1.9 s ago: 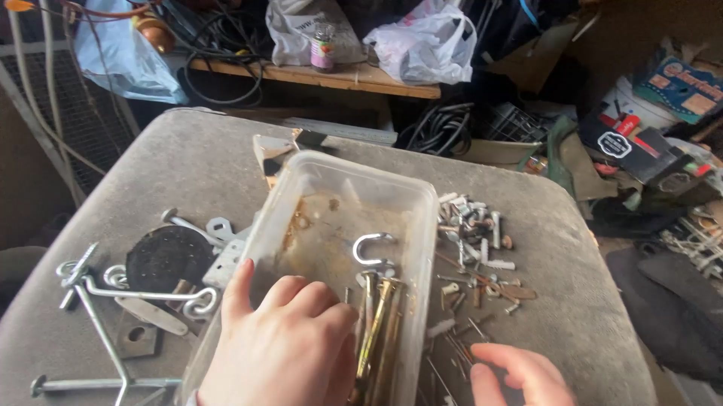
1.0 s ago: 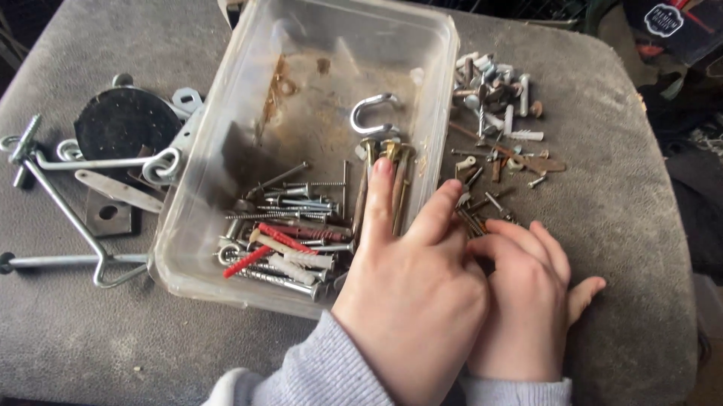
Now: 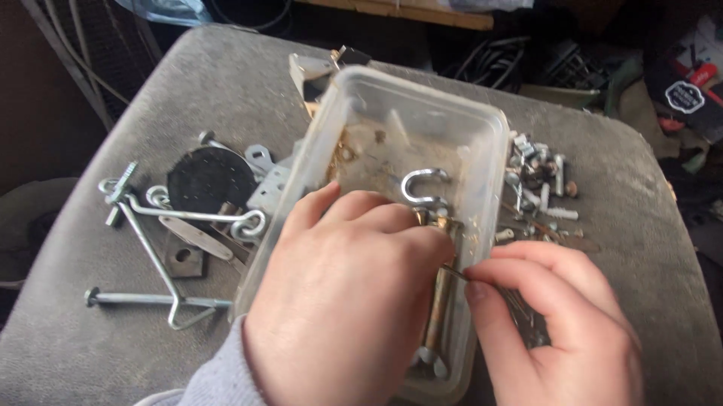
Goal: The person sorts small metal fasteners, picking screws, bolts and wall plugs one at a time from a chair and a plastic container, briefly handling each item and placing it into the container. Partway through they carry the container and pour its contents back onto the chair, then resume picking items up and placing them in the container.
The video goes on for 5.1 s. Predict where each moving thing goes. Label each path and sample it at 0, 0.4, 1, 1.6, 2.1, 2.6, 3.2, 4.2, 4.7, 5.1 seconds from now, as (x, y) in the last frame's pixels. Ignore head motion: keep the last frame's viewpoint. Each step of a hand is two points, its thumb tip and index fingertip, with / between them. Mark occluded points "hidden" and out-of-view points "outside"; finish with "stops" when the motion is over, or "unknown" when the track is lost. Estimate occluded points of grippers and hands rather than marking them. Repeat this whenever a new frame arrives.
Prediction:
thin steel nail: (454, 272) (376, 225) hidden hidden hidden hidden hidden hidden hidden hidden
left hand: (425, 269)/(428, 281) (344, 227)/(344, 241) (345, 255)/(343, 271) (445, 287)/(444, 257) (439, 274)/(436, 269) (436, 272)/(433, 269) (478, 305)/(458, 288) (492, 317)/(480, 298) (507, 296)/(518, 297) (552, 322)/(532, 307)
right hand: (479, 282)/(468, 272) (396, 235)/(394, 232) (378, 240)/(378, 255) (551, 239)/(546, 217) (545, 172)/(570, 139) (501, 182)/(510, 149) (487, 316)/(500, 268) (515, 323)/(515, 279) (560, 330)/(541, 305) (566, 334)/(545, 318)

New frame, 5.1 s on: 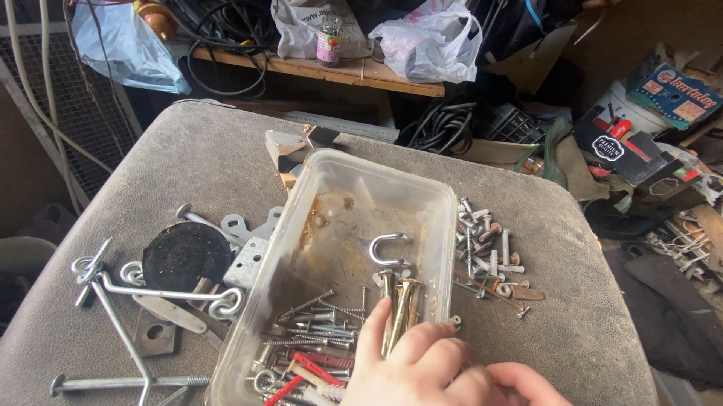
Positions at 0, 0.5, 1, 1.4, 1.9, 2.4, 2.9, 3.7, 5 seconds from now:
silver screw: hidden hidden hidden hidden hidden hidden (542, 399) (381, 370) hidden
left hand: (500, 394)/(483, 380) (413, 345)/(415, 342) (352, 336)/(345, 339) (402, 359)/(393, 352) outside outside outside (352, 377)/(348, 379) outside
right hand: (521, 392)/(503, 376) (448, 340)/(442, 331) (385, 333)/(378, 309) (508, 392)/(500, 373) outside/(507, 396) (489, 404)/(491, 397) (567, 403)/(569, 383) (398, 373)/(394, 358) outside

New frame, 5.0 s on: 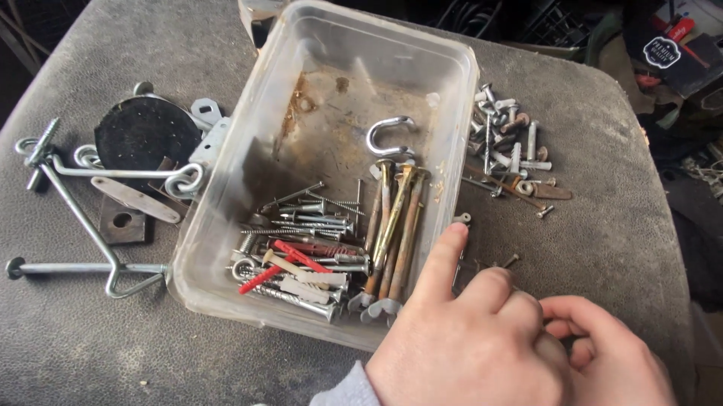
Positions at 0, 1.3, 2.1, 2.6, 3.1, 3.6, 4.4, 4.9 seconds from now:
silver wing nut: hidden hidden (358, 224) (322, 210) hidden hidden (315, 215) (315, 215)
left hand: (533, 343)/(523, 366) (504, 261)/(526, 256) (321, 245)/(323, 232) (293, 187)/(323, 203) (302, 218)/(306, 227) (341, 206)/(347, 210) (501, 310)/(488, 288) (500, 284)/(489, 264)
right hand: (553, 362)/(535, 321) (495, 276)/(513, 263) (368, 226)/(361, 218) (340, 222)/(338, 199) (347, 244)/(348, 236) (393, 221)/(390, 188) (492, 287)/(486, 261) (509, 274)/(506, 252)

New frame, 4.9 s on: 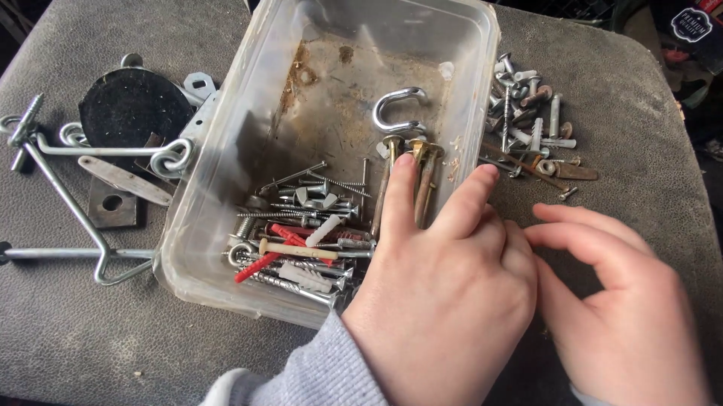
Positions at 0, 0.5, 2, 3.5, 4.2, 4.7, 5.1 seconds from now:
left hand: (521, 274)/(508, 251) (478, 213)/(457, 214) (398, 194)/(397, 193) (547, 268)/(535, 253) (283, 136)/(323, 137) (310, 184)/(310, 191) (341, 167)/(349, 176)
right hand: (528, 262)/(525, 238) (510, 221)/(509, 199) (525, 212)/(513, 195) (526, 264)/(534, 253) (382, 142)/(387, 144) (347, 160)/(367, 177) (391, 125)/(384, 100)

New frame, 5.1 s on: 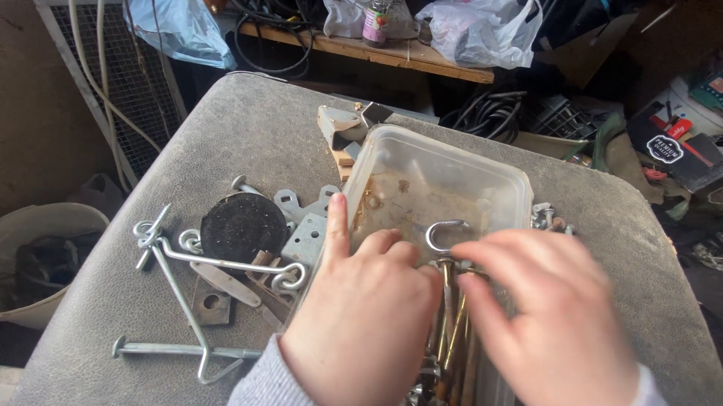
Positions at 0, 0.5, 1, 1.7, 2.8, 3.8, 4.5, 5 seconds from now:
left hand: (417, 300)/(418, 304) (566, 390)/(538, 384) outside/(532, 400) (553, 371)/(538, 366) (404, 291)/(398, 307) (578, 396)/(561, 379) outside outside/(558, 401)
right hand: (464, 275)/(455, 252) outside/(540, 367) outside/(515, 378) (561, 366)/(570, 360) (423, 281)/(412, 275) (575, 397)/(556, 360) (524, 402)/(523, 340) outside/(555, 399)

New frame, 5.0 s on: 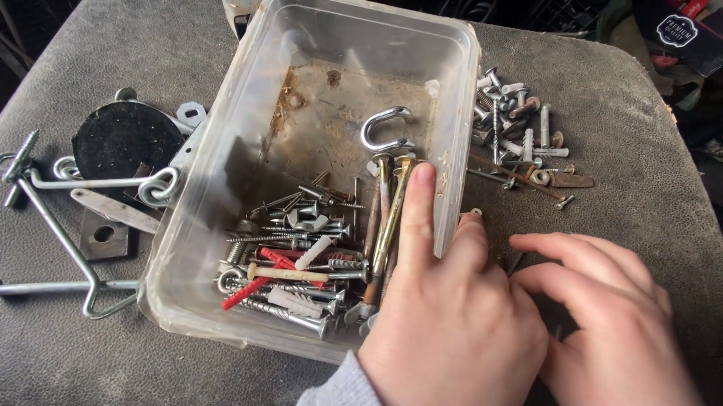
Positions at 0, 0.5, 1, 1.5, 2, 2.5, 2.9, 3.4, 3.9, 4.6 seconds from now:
left hand: (530, 319)/(510, 293) (518, 269)/(498, 257) (350, 189)/(362, 201) (305, 181)/(319, 192) (318, 175)/(320, 198) (463, 247)/(447, 242) (533, 340)/(518, 337) (483, 329)/(473, 315) (428, 307)/(447, 299) (446, 315)/(468, 338)
right hand: (525, 314)/(515, 295) (547, 257)/(544, 254) (429, 181)/(426, 186) (364, 183)/(362, 177) (363, 187)/(358, 186) (564, 252)/(550, 229) (555, 306)/(549, 290) (481, 271)/(455, 234) (469, 289)/(451, 273) (461, 230)/(454, 218)

